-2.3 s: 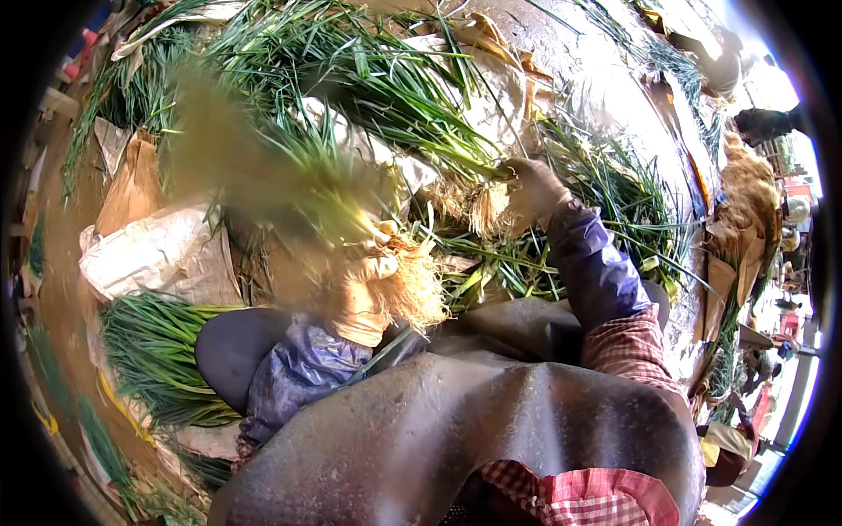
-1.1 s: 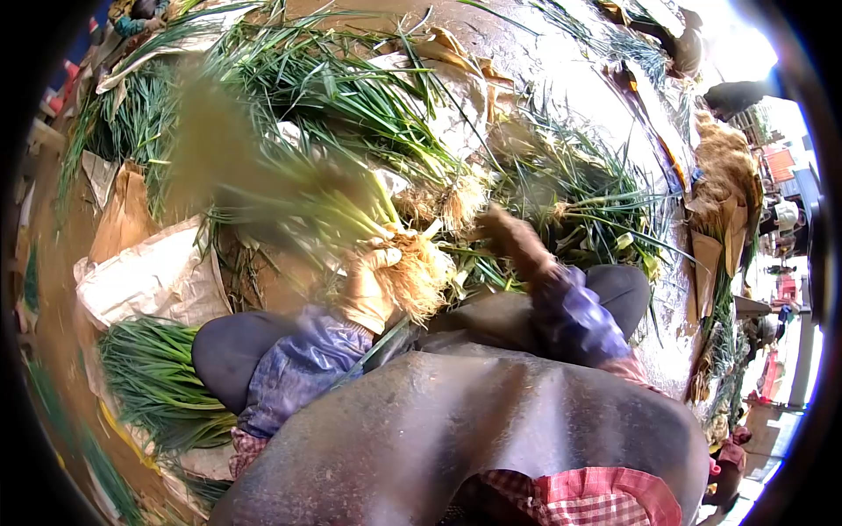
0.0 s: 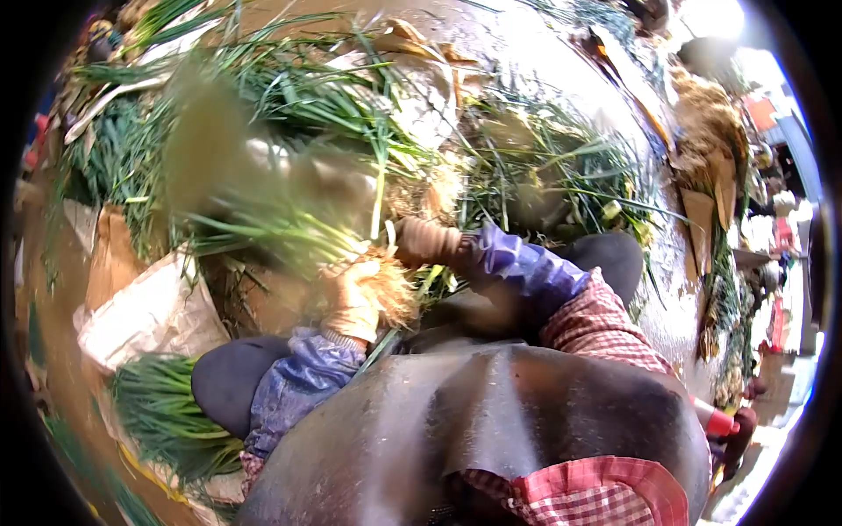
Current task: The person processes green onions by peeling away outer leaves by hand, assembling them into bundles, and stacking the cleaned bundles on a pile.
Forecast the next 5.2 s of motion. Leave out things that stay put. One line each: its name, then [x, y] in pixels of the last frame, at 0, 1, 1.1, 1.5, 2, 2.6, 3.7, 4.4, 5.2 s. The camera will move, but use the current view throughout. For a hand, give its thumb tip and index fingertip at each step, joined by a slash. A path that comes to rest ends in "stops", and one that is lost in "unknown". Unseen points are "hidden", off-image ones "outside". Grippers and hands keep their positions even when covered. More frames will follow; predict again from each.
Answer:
bunch of green onions with roots: [329, 239] [327, 230] [325, 231] [315, 236] [311, 230] [325, 229] [339, 224] [345, 218] [356, 216]
thin single green onion: hidden hidden hidden hidden hidden [371, 136] [392, 177] [457, 179] [464, 202]
left hand: [371, 267]/[363, 241] [389, 266]/[379, 247] [385, 266]/[377, 248] [373, 267]/[362, 252] [341, 261]/[337, 232] [373, 271]/[381, 248] [385, 274]/[393, 248] [402, 268]/[396, 247] [405, 261]/[399, 240]
right hand: [395, 267]/[392, 260] [385, 186]/[391, 182] [376, 171]/[376, 170] [377, 214]/[378, 215] [441, 326]/[432, 327] [369, 195]/[363, 189] [414, 233]/[415, 236] [428, 263]/[431, 268] [425, 246]/[421, 223]

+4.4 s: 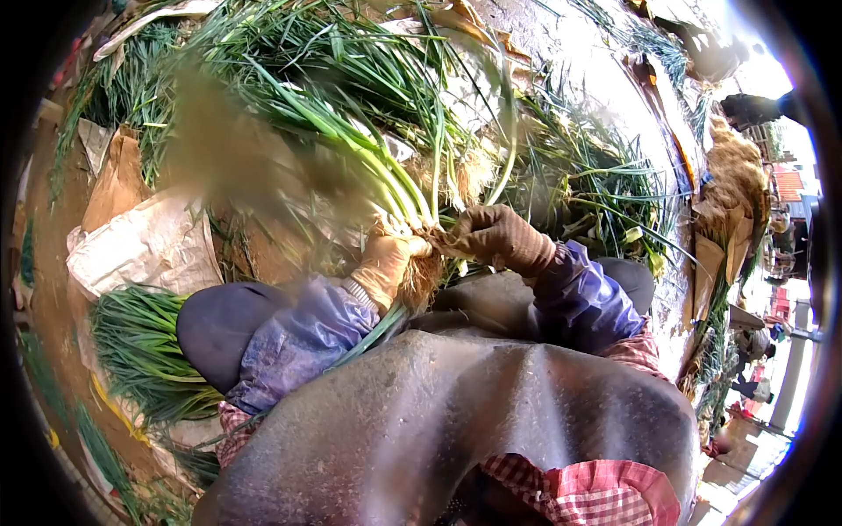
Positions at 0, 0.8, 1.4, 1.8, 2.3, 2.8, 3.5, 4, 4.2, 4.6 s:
bunch of green onions with roots: [379, 178] [389, 179] [380, 178] [386, 184] [383, 166] [397, 155] [407, 163] [384, 165] [376, 167] [386, 171]
thin single green onion: [508, 164] [505, 189] [497, 188] [506, 179] [596, 168] hidden hidden hidden hidden hidden
left hand: [427, 242]/[426, 219] [430, 236]/[429, 214] [423, 228]/[422, 212] [418, 238]/[424, 217] [397, 224]/[396, 194] [422, 213]/[429, 193] [438, 217]/[441, 195] [424, 217]/[426, 193] [412, 211]/[413, 188] [418, 223]/[422, 200]
right hand: [460, 243]/[461, 248] [457, 225]/[455, 200] [457, 223]/[451, 216] [458, 216]/[448, 227] [549, 137]/[555, 139] [559, 183]/[564, 186] [488, 142]/[473, 139] [459, 187]/[454, 195] [452, 265]/[455, 264] [454, 145]/[443, 143]

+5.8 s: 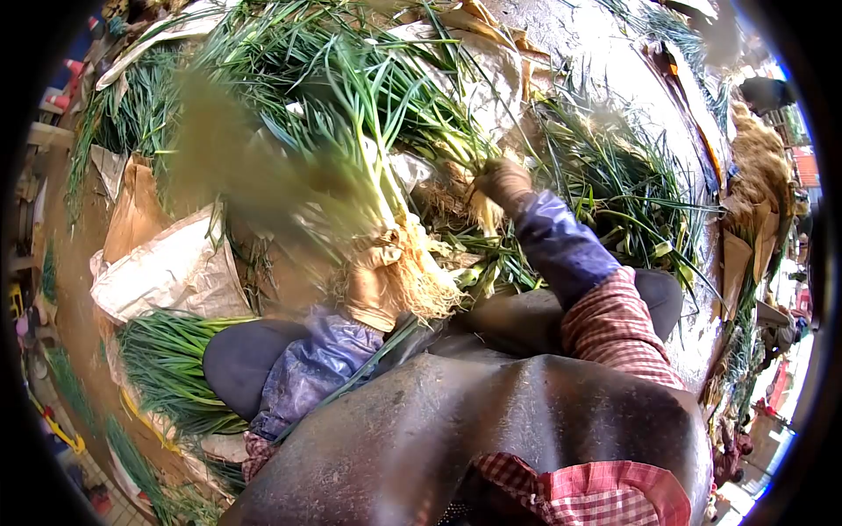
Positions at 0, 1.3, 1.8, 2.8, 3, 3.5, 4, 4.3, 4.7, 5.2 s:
bunch of green onions with roots: [371, 204] [381, 217] [377, 211] [396, 210] [391, 217] [388, 211] [395, 214] [398, 214] [405, 209] [408, 213]
left hand: [390, 253]/[390, 224] [414, 270]/[424, 236] [399, 254]/[403, 226] [420, 282]/[432, 257] [418, 285]/[435, 256] [402, 272]/[420, 246] [403, 265]/[418, 228] [408, 266]/[418, 244] stops
right hand: [477, 179]/[485, 177] [443, 210]/[418, 207] [497, 180]/[485, 183] [426, 220]/[422, 206] [442, 215]/[430, 206] [513, 161]/[461, 146] [487, 175]/[476, 172] [440, 237]/[439, 232] [450, 277]/[444, 263] [452, 171]/[432, 177]

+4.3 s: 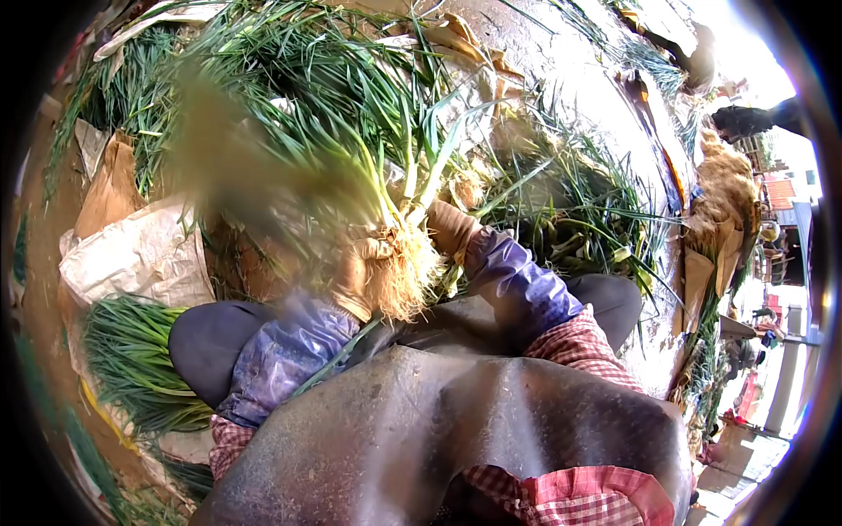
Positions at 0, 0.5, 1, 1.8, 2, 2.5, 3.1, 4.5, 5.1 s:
bunch of green onions with roots: [375, 200] [381, 198] [383, 203] [395, 207] [390, 201] [316, 175] [358, 179] [334, 195] [345, 199]
left hand: [381, 249]/[391, 230] [373, 247]/[396, 225] [374, 252]/[390, 229] [396, 262]/[411, 248] [385, 252]/[408, 229] [354, 242]/[381, 217] [362, 245]/[389, 216] [326, 252]/[367, 223] [341, 257]/[365, 236]
right hand: [410, 230]/[409, 226] [416, 273]/[410, 260] [425, 169]/[407, 173] [442, 270]/[448, 261] [448, 285]/[447, 271] [480, 256]/[470, 243] [472, 162]/[466, 155] [462, 144]/[466, 135] [448, 147]/[438, 154]

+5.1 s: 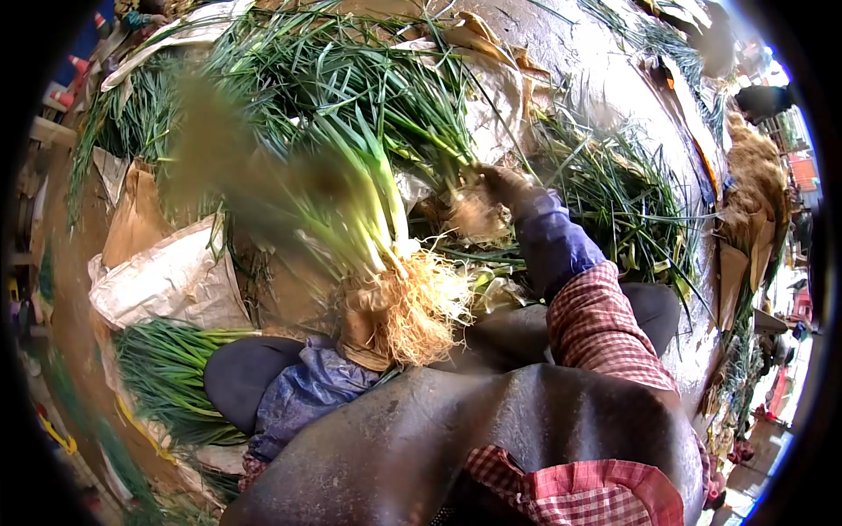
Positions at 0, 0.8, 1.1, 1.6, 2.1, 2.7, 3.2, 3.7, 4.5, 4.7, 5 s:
bunch of green onions with roots: [371, 230] [382, 232] [379, 228] [395, 239] [378, 227] [393, 223] [394, 219] [394, 226] [393, 227] [396, 221] [406, 225]
left hand: [371, 292]/[395, 266] [403, 294]/[409, 260] [393, 290]/[402, 264] [414, 306]/[428, 273] [369, 285]/[393, 271] [393, 283]/[409, 266] [387, 271]/[410, 251] [377, 281]/[415, 259] [384, 281]/[412, 272] [381, 270]/[404, 255] [396, 284]/[421, 257]
right hand: [477, 159]/[467, 166] [435, 237]/[442, 245] [451, 248]/[450, 251] [463, 223]/[457, 233] [574, 200]/[556, 199] [447, 216]/[448, 214] [468, 273]/[468, 270] [473, 217]/[447, 226] [462, 190]/[452, 199] [463, 182]/[462, 188] [442, 226]/[449, 227]

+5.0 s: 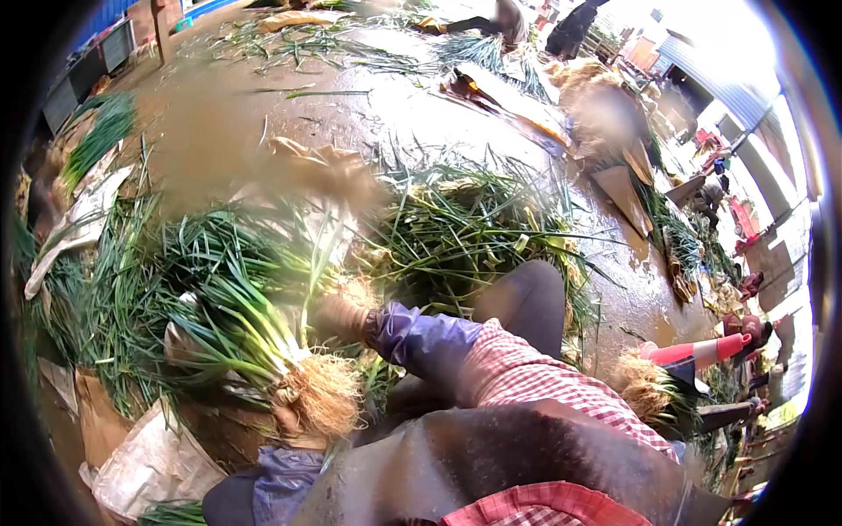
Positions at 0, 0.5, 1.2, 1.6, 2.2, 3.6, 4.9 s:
bunch of green onions with roots: [274, 345] [272, 349] [267, 351] [260, 351] [260, 348] [255, 345] [264, 346]
left hand: [289, 389]/[299, 362] [287, 388]/[289, 364] [282, 391]/[289, 369] [269, 397]/[280, 370] [284, 384]/[287, 369] [286, 386]/[285, 367] [305, 384]/[291, 359]
right hand: [314, 332]/[320, 329] [325, 375]/[318, 376] [291, 323]/[286, 324] [340, 286]/[345, 285] [293, 343]/[299, 346] [288, 285]/[273, 287] [304, 288]/[302, 287]

